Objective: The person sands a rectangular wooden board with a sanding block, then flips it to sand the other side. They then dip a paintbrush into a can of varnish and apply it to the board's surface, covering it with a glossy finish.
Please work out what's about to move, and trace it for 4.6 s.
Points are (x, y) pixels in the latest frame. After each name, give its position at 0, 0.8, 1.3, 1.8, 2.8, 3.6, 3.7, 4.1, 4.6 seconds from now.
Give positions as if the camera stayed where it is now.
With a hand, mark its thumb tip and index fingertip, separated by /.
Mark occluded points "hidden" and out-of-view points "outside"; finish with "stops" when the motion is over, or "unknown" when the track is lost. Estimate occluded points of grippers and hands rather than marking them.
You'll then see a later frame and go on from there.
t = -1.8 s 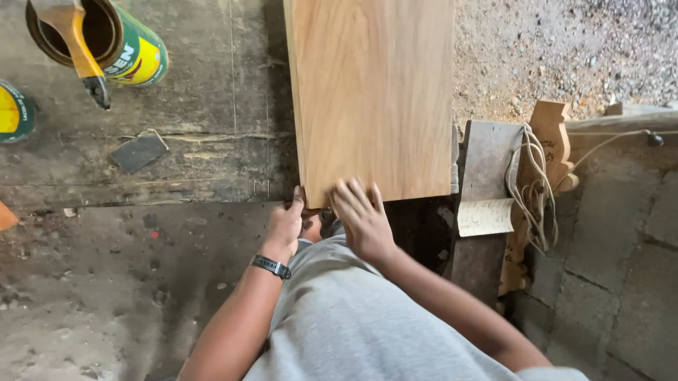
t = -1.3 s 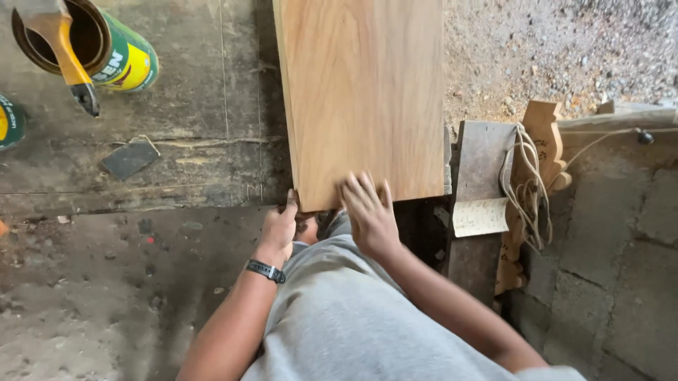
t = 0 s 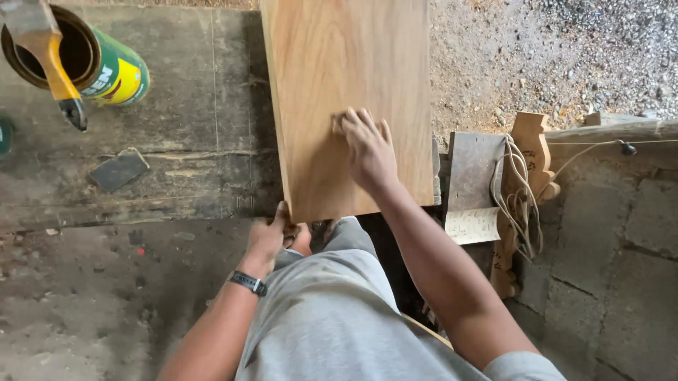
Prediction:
small reddish-brown sanding block: (341, 124) (325, 159) (336, 182) (325, 36) (321, 0) (299, 80) (295, 48) (300, 64) (298, 67)
left hand: (282, 202)/(291, 223) (328, 172)/(327, 150) (357, 191)/(354, 175) outside/(321, 44) (340, 15)/outside (319, 85)/(314, 66) (313, 58)/(313, 41) (314, 75)/(312, 57) (315, 78)/(311, 60)
right hand: (348, 137)/(339, 121) (362, 161)/(355, 150) (385, 99)/(384, 75) (380, 99)/(386, 63) (362, 109)/(374, 63) stops

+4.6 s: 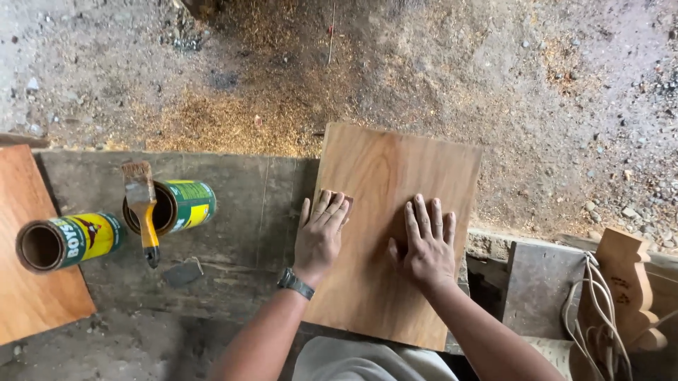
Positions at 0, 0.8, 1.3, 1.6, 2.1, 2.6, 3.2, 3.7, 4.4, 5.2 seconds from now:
small reddish-brown sanding block: (335, 207) (340, 172) (339, 173) (332, 213) (340, 197) (342, 193) (368, 154) (374, 147) (370, 169) (383, 164)
left hand: (348, 219)/(348, 202) (348, 177)/(354, 161) (350, 180)/(357, 163) (340, 222)/(350, 202) (353, 203)/(357, 189) (357, 199)/(358, 184) (386, 162)/(386, 145) (391, 155)/(391, 138) (386, 177)/(386, 160) (397, 174)/(399, 157)

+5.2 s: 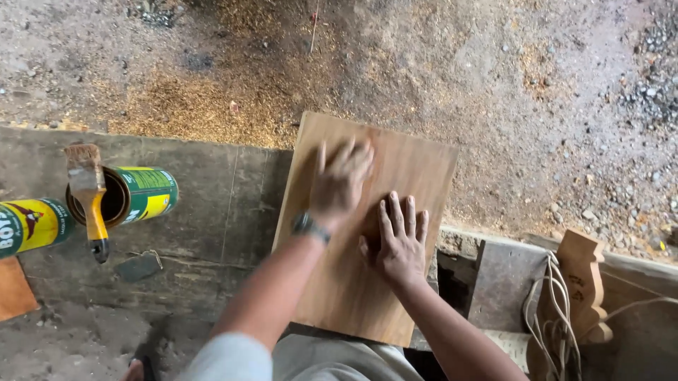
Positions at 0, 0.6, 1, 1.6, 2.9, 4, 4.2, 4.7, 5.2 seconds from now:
small reddish-brown sanding block: (356, 157) (371, 138) (365, 162) (374, 138) (332, 239) (322, 230) (333, 142) (322, 166) (334, 197)
left hand: (370, 168)/(373, 150) (388, 148)/(389, 131) (372, 178)/(382, 156) (388, 149)/(391, 131) (333, 254)/(351, 232) (327, 249)/(337, 225) (343, 153)/(352, 132) (323, 178)/(337, 157) (340, 209)/(354, 191)
right hand: (362, 243)/(381, 202) (371, 242)/(382, 202) (373, 244)/(378, 205) (376, 243)/(378, 213) (381, 244)/(378, 221) stops

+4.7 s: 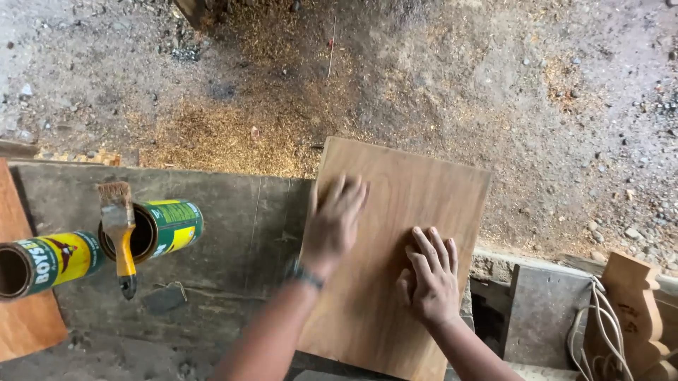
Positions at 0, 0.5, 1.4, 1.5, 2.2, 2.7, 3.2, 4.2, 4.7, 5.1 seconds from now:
small reddish-brown sanding block: (349, 195) (362, 227) (320, 291) (318, 291) (346, 180) (343, 163) (348, 173) (420, 257) hidden hidden
left hand: (350, 208)/(364, 186) (369, 239)/(382, 220) (325, 308)/(338, 282) (325, 306)/(338, 283) (347, 192)/(361, 171) (354, 177)/(355, 152) (361, 182)/(365, 162) (406, 261)/(398, 246) (354, 274)/(350, 243) (348, 275)/(349, 245)
right hand: (408, 274)/(406, 252) (408, 274)/(407, 253) (408, 271)/(408, 251) (408, 271)/(408, 251) (409, 273)/(411, 249) (407, 271)/(408, 248) (403, 270)/(405, 249) (411, 268)/(404, 251) (418, 274)/(400, 231) (374, 316)/(368, 281)

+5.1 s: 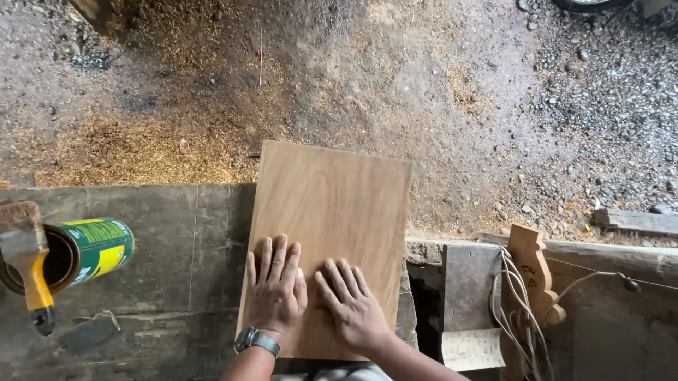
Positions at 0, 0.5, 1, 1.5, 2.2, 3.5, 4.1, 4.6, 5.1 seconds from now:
small reddish-brown sanding block: hidden hidden hidden hidden hidden hidden (356, 207) (474, 330) (464, 314)
left hand: (300, 273)/(297, 245) (295, 272)/(299, 246) (294, 272)/(298, 246) (296, 273)/(299, 246) (316, 285)/(302, 252) (309, 282)/(296, 250) (352, 356)/(358, 315) (389, 215)/(395, 194) (319, 275)/(297, 242)
right hand: (328, 308)/(319, 276) (318, 352)/(313, 313) (331, 340)/(333, 297) (346, 314)/(358, 266) (354, 357)/(351, 332) (370, 217)/(374, 189) (350, 200)/(356, 169) (473, 315)/(480, 317) (465, 306)/(460, 294)

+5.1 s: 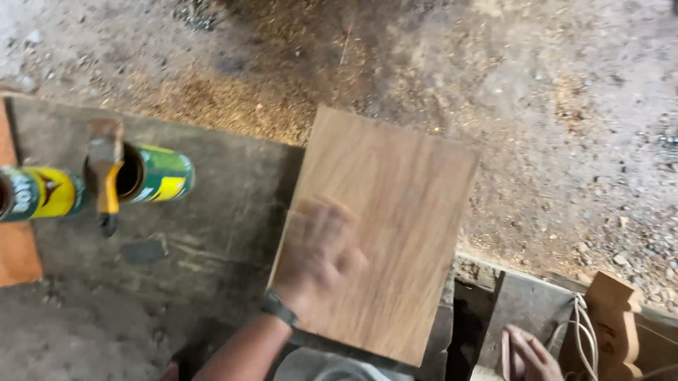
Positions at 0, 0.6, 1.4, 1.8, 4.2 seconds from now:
rectangular wooden board: (373, 235) (373, 235) (357, 233) (353, 285) (269, 322)
small reddish-brown sanding block: (507, 355) (256, 302) (185, 267) (185, 267) hidden
left hand: (354, 260)/(340, 218) (227, 305)/(223, 299) (298, 293)/(292, 259) (279, 275)/(258, 257) (152, 372)/(228, 340)
right hand: (513, 346)/(509, 330) (343, 286)/(355, 240) (361, 99)/(393, 90) (383, 233)/(439, 227) outside/(320, 319)

